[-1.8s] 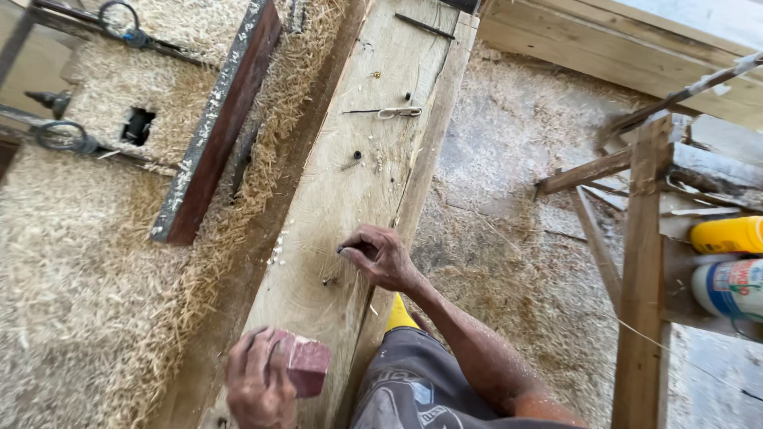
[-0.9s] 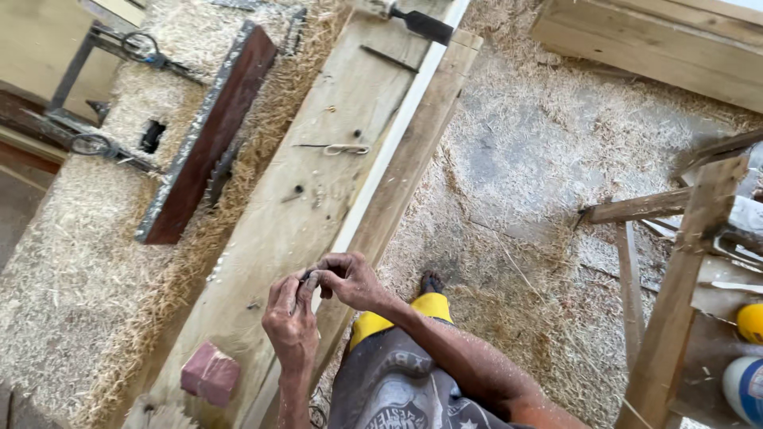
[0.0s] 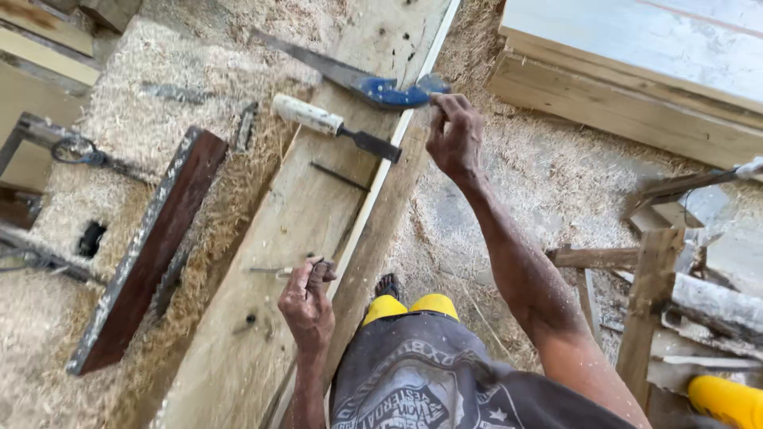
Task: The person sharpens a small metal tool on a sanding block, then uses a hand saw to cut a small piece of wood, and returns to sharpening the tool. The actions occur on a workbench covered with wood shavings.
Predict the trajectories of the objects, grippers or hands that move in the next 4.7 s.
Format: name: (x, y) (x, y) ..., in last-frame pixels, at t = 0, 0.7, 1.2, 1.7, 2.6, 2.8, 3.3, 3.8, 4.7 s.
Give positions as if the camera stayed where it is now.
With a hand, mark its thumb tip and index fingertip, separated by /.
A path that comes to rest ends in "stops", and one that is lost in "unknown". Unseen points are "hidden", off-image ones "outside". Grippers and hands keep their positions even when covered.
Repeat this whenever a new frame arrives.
small black cylindrical bit: (320, 269) (280, 290) (288, 379) outside outside outside outside hidden hidden
hand saw with blue handle: (352, 79) outside stops
short dark-tipped wooden peg: hidden hidden hidden (260, 336) (269, 324) stops
left hand: (317, 269)/(321, 262) (283, 293)/(277, 287) (296, 384)/(280, 380) outside outside outside outside outside outside
right hand: (443, 105)/(437, 96) (336, 32)/(333, 31) (307, 266)/(301, 267) (262, 344)/(260, 342) outside outside outside outside outside

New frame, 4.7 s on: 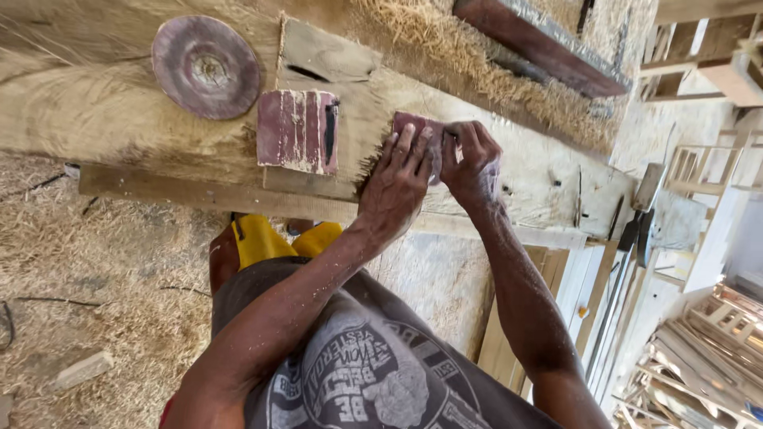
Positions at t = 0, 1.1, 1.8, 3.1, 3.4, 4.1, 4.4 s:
small black cylindrical bit: hidden (481, 155) hidden hidden hidden (476, 186) (454, 182)
right hand: (448, 150)/(449, 147) (495, 164)/(484, 152) (447, 144)/(448, 143) (448, 159)/(451, 149) (458, 147)/(458, 145) (489, 194)/(477, 189) (461, 186)/(458, 183)

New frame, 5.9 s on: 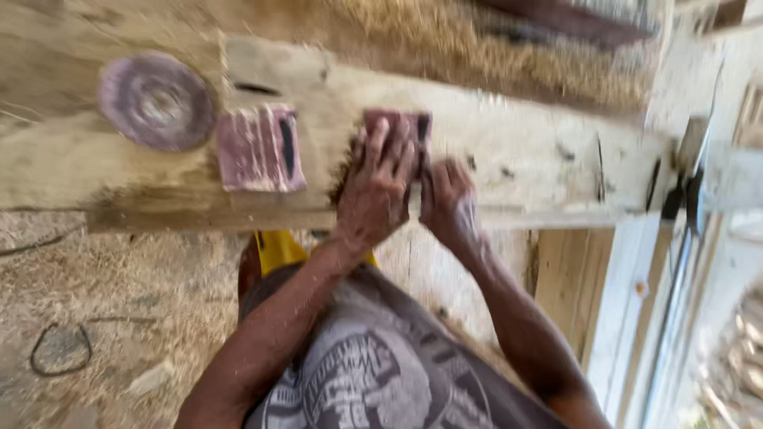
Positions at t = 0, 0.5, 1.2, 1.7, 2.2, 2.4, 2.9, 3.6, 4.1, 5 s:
small black cylindrical bit: hidden (452, 187) (444, 194) (423, 176) hidden hidden hidden (445, 174) (455, 202) (437, 199)
left hand: (401, 189)/(407, 147) (400, 189)/(403, 151) (399, 188)/(399, 152) (404, 190)/(402, 154) (394, 193)/(403, 153) (393, 194)/(404, 154) (398, 191)/(404, 151) (394, 188)/(399, 152) (392, 191)/(397, 154) (391, 189)/(388, 158)
right hand: (427, 175)/(426, 173) (465, 194)/(453, 191) (458, 202)/(446, 199) (427, 183)/(428, 185) (415, 174)/(421, 175) (415, 173)/(418, 170) (414, 181)/(419, 181) (454, 175)/(446, 173) (466, 206)/(458, 207) (450, 205)/(442, 203)

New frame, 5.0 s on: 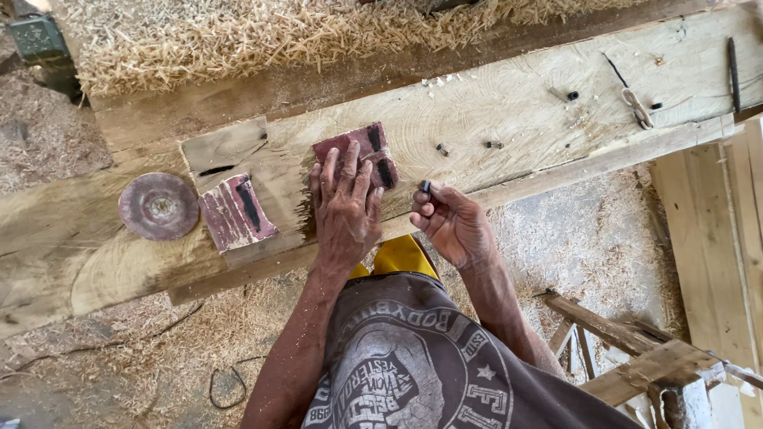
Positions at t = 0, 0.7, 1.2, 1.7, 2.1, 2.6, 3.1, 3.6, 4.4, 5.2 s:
small black cylindrical bit: (426, 186) (382, 167) (388, 163) (385, 164) (415, 170) (459, 180) (598, 159) (599, 161) (577, 163) (545, 155)
left hand: (377, 192)/(367, 163) (377, 189)/(368, 160) (380, 186)/(371, 157) (382, 186)/(368, 162) (382, 180)/(364, 155) (441, 188)/(441, 178) (572, 155)/(568, 152) (579, 162)/(571, 162) (568, 160)/(561, 157) (533, 156)/(526, 155)
right hand: (441, 187)/(432, 188) (390, 178)/(387, 169) (385, 180)/(388, 173) (382, 188)/(385, 178) (397, 189)/(397, 183) (465, 187)/(456, 177) (590, 167)/(591, 152) (597, 170)/(599, 155) (622, 177)/(618, 167) (640, 143)/(644, 133)

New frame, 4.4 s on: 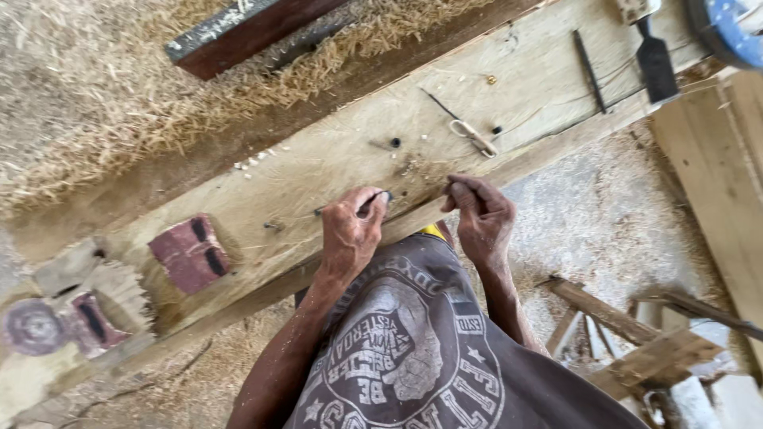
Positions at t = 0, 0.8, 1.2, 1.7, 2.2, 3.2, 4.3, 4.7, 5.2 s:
small black cylindrical bit: (386, 195) (375, 186) (384, 188) (384, 188) (384, 188) (384, 188) (429, 199) (427, 201) (409, 191)
short dark-tipped wooden peg: (320, 211) (320, 211) (320, 211) (320, 211) (320, 211) (320, 211) (400, 169) (405, 188) (400, 191)
left hand: (384, 192)/(383, 188) (371, 188)/(367, 187) (357, 201)/(356, 195) (378, 158)/(373, 135) (284, 192)/(276, 174) (341, 226)/(340, 220) (381, 195)/(401, 177) (396, 194)/(402, 181) (401, 203)/(396, 189)
right hand: (458, 181)/(453, 171) (476, 133)/(475, 122) (477, 129)/(476, 123) (416, 153)/(410, 147) (488, 99)/(485, 91) (475, 158)/(469, 159) (443, 208)/(433, 201) (437, 206)/(433, 202) (417, 195)/(415, 190)

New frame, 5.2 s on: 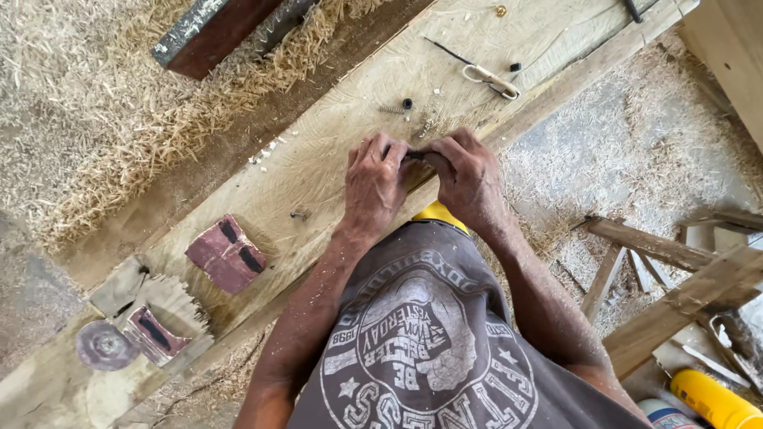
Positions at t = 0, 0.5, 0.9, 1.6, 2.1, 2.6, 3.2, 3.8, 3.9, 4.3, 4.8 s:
small black cylindrical bit: (421, 154) (412, 155) (410, 157) (405, 160) (403, 160) (402, 166) (391, 154) stops
hand saw with blue handle: hidden hidden hidden hidden hidden hidden hidden hidden hidden (711, 132) (511, 341)
short dark-tipped wooden peg: (410, 154) (401, 150) (406, 155) (415, 163) (417, 164) (407, 159) (382, 163) (410, 115) (416, 113) (414, 124) (420, 135)
left hand: (414, 167)/(407, 153) (401, 173)/(402, 149) (402, 168)/(406, 150) (400, 164)/(403, 153) (397, 165)/(402, 155) (398, 166)/(395, 144) (372, 175)/(363, 153) (396, 139)/(390, 118) (401, 133)/(397, 114) (402, 137)/(401, 118) (404, 125)/(403, 104)
right hand: (429, 156)/(426, 151) (426, 154)/(414, 147) (423, 156)/(419, 151) (417, 174)/(417, 161) (418, 173)/(415, 160) (419, 176)/(421, 160) (533, 125)/(531, 119) outside outside (616, 193)/(632, 155) (469, 356)/(491, 327)

